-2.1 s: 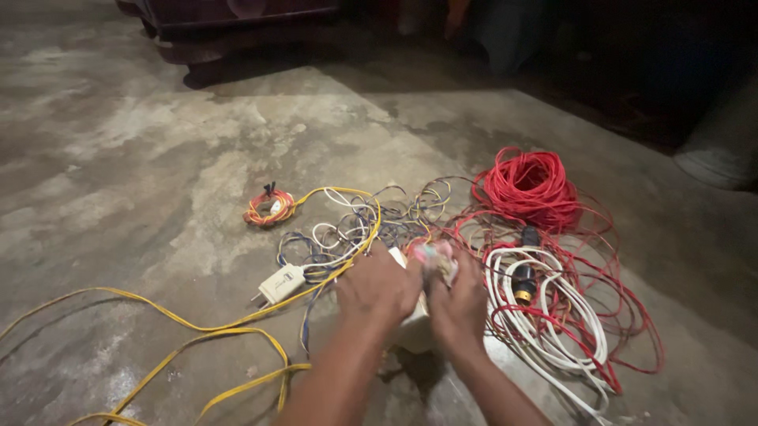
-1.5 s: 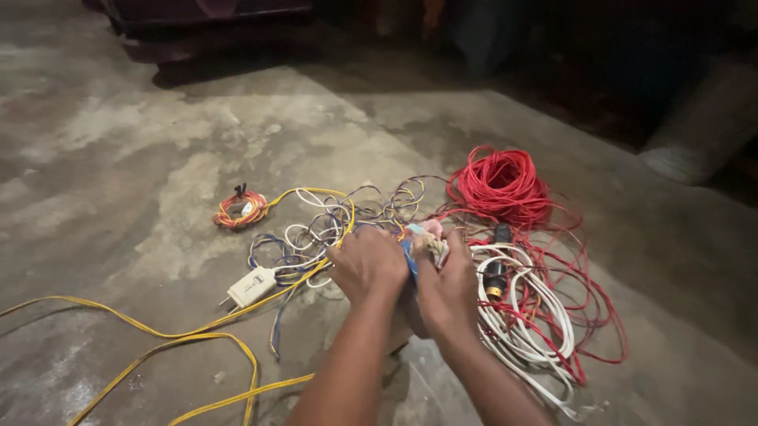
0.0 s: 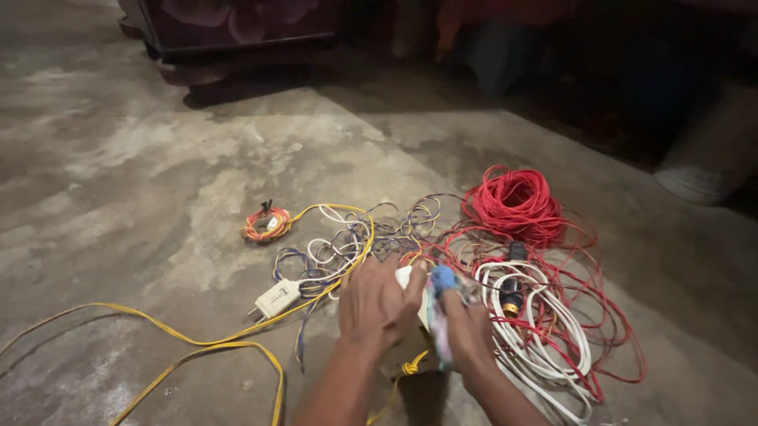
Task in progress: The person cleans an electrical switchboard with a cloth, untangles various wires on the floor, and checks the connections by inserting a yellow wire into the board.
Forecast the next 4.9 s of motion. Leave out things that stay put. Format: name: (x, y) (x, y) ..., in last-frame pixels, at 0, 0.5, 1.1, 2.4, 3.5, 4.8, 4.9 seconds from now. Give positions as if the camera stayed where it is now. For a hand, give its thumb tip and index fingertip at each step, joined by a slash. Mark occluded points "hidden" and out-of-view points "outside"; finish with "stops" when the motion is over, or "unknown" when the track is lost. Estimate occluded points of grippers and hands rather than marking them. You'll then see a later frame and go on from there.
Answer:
white switchboard box: (417, 305) (417, 311) (434, 307) (415, 308) (400, 284) (398, 308) (399, 303)
blue and pink cloth: (444, 305) (442, 321) (456, 338) (428, 296) (418, 257) (373, 255) (376, 257)
left hand: (419, 266)/(398, 264) (413, 274)/(405, 269) (428, 268)/(414, 268) (402, 263)/(397, 273) (401, 287)/(388, 223) (386, 316)/(379, 278) (387, 311)/(374, 276)
right hand: (442, 281)/(432, 286) (439, 288)/(457, 287) (452, 303)/(473, 313) (419, 265)/(433, 278) (419, 294)/(419, 260) (386, 274)/(393, 257) (402, 270)/(403, 255)

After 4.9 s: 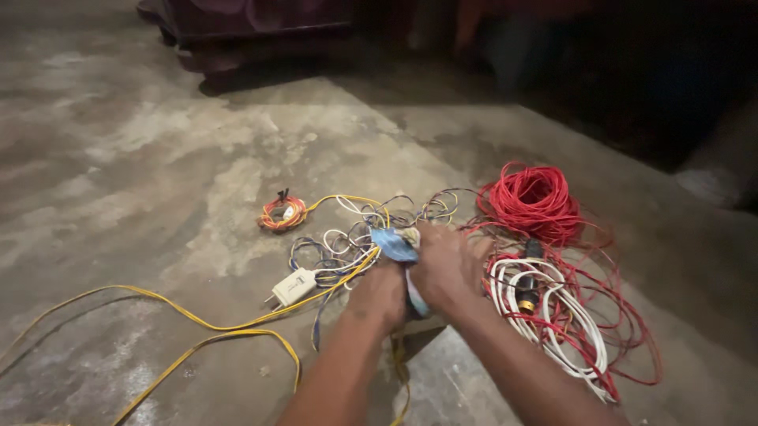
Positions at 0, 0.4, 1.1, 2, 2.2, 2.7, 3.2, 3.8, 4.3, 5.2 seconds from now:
white switchboard box: (420, 296) (427, 298) (427, 296) (432, 290) (427, 295) (439, 292) (430, 295) (428, 300) stops
blue and pink cloth: (399, 248) (399, 249) (410, 245) (444, 232) (407, 239) (476, 264) (422, 240) (415, 252) stops
left hand: (408, 302)/(396, 268) (422, 295)/(410, 260) (408, 297)/(402, 256) (427, 314)/(410, 259) (425, 301)/(407, 253) (431, 322)/(412, 262) (405, 294)/(409, 256) (416, 289)/(406, 253) (415, 305)/(405, 257) (407, 302)/(403, 255)
right hand: (426, 263)/(427, 247) (437, 254)/(436, 241) (428, 253)/(435, 217) (443, 240)/(458, 234) (417, 253)/(427, 236) (465, 241)/(456, 254) (410, 247)/(435, 236) (420, 263)/(430, 250) (420, 255)/(439, 239) (421, 259)/(438, 245)

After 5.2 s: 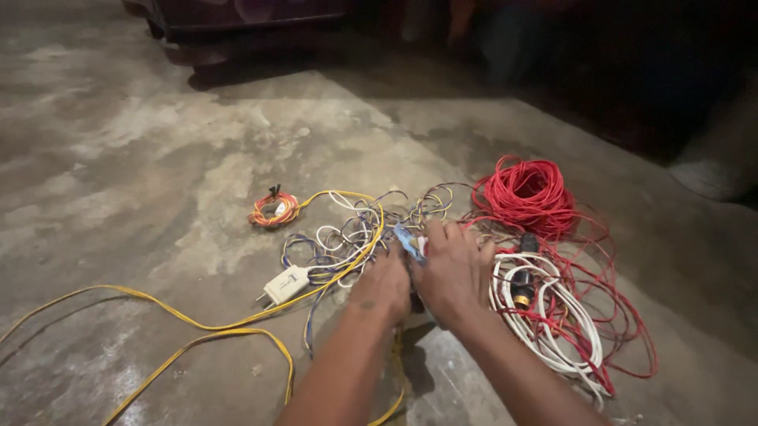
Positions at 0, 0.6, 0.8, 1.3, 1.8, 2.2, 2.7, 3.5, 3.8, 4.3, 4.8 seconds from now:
white switchboard box: (419, 293) (428, 291) (425, 286) (424, 295) (427, 292) (429, 283) (432, 283) (431, 285) (427, 281) (433, 283) (433, 289)
blue and pink cloth: (411, 245) (425, 238) (417, 237) (412, 245) (417, 244) (437, 235) (452, 256) (452, 253) (436, 233) (445, 237) (428, 234)
left hand: (401, 294)/(396, 247) (403, 287)/(402, 247) (411, 297)/(399, 251) (407, 293)/(400, 252) (405, 293)/(400, 268) (412, 301)/(403, 253) (433, 303)/(410, 241) (420, 300)/(405, 245) (418, 292)/(405, 243) (425, 301)/(406, 247) (422, 288)/(407, 242)
right hand: (414, 251)/(431, 237) (425, 241)/(443, 225) (422, 242)/(434, 224) (425, 250)/(427, 233) (421, 270)/(436, 237) (442, 237)/(452, 224) (448, 225)/(464, 222) (449, 227)/(453, 237) (429, 234)/(440, 232) (447, 229)/(461, 221) (434, 234)/(440, 215)

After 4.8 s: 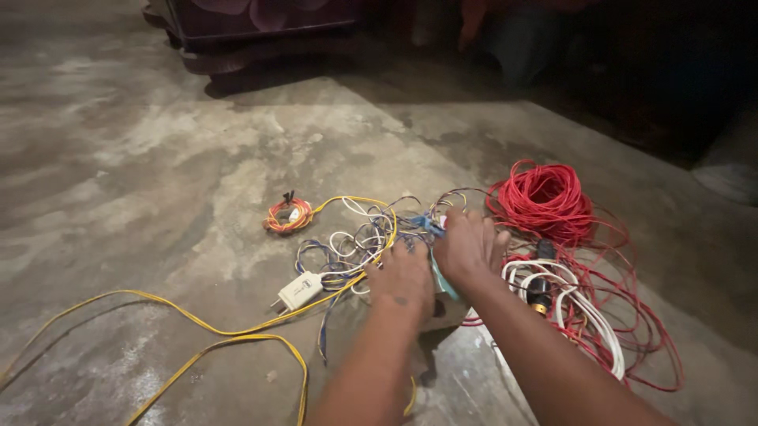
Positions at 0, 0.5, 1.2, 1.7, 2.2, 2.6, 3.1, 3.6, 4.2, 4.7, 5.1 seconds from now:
white switchboard box: (441, 298) (434, 297) (434, 293) (441, 294) (437, 290) (440, 285) (441, 288) (438, 293) (435, 288) (444, 284) (424, 292)
blue and pink cloth: (436, 243) (421, 252) (423, 255) (438, 270) (425, 240) (455, 255) (448, 274) (433, 254) (460, 252) (464, 339) (475, 319)
left hand: (430, 297)/(414, 251) (421, 276)/(408, 253) (415, 287)/(407, 259) (420, 280)/(410, 246) (421, 287)/(406, 252) (418, 274)/(408, 246) (428, 281)/(414, 247) (421, 301)/(410, 274) (430, 307)/(408, 253) (433, 309)/(414, 255) (422, 316)/(399, 266)
right hand: (441, 243)/(447, 224) (439, 264)/(442, 245) (447, 270)/(445, 245) (451, 288)/(453, 263) (437, 261)/(445, 231) (477, 260)/(471, 238) (450, 315)/(442, 270) (454, 278)/(446, 248) (460, 245)/(455, 243) (474, 305)/(469, 294) (480, 302)/(485, 292)

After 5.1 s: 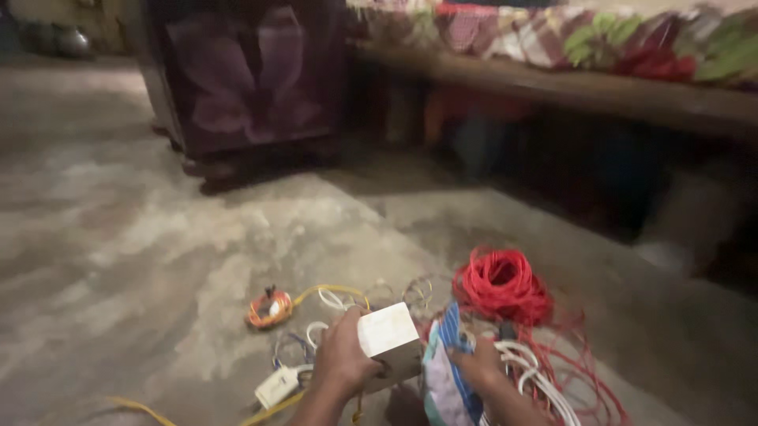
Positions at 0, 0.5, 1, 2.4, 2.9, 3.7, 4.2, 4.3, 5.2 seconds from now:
white switchboard box: (388, 346) (444, 245) (447, 125) (364, 377) (318, 368) (272, 405) stops
blue and pink cloth: (448, 369) (432, 317) (422, 260) (395, 269) (423, 334) (434, 313) (466, 331) (453, 316) (476, 301)
long yellow wire: (148, 413) hidden hidden (225, 392) (359, 279) (379, 283) (385, 280) (387, 266) (395, 263)
left hand: (389, 370)/(365, 322) (425, 260)/(385, 251) (411, 203)/(374, 205) (375, 297)/(353, 276) (324, 275)/(326, 273) (379, 277)/(390, 278) (333, 281)/(340, 279) (347, 283)/(359, 268) (350, 271)/(347, 233)
right hand: (451, 351)/(456, 341) (428, 303)/(422, 298) (403, 286)/(408, 263) (411, 270)/(398, 267) (464, 333)/(451, 323) (470, 311)/(446, 294) (483, 330)/(480, 313) (472, 320)/(471, 304) (498, 309)/(500, 288)

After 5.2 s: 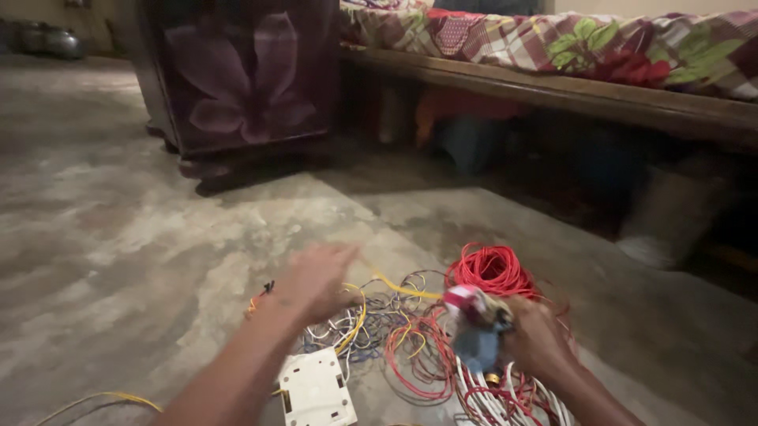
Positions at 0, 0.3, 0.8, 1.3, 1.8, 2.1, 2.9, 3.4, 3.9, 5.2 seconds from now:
blue and pink cloth: (476, 325) (442, 269) (493, 341) (435, 289) (470, 339) (486, 318) (507, 343) (450, 276) (514, 335) (485, 310)
long yellow wire: (403, 289) (380, 211) (382, 283) (405, 274) (399, 281) (393, 239) (397, 287) (336, 244) (403, 271) (405, 221)
left hand: (360, 297)/(357, 261) (411, 255)/(420, 239) (326, 276)/(323, 282) (395, 275)/(409, 263) (338, 273)/(353, 273) (333, 275)/(337, 246) (330, 278)/(331, 283) (418, 272)/(412, 218) (332, 259)/(335, 265) (338, 287)/(327, 234)
right hand: (497, 333)/(498, 313) (462, 274)/(462, 259) (505, 332)/(501, 315) (445, 294)/(459, 281) (477, 341)/(484, 324) (507, 318)/(501, 314) (522, 339)/(522, 325) (466, 269)/(472, 259) (520, 331)/(531, 319) (510, 311)/(499, 300)

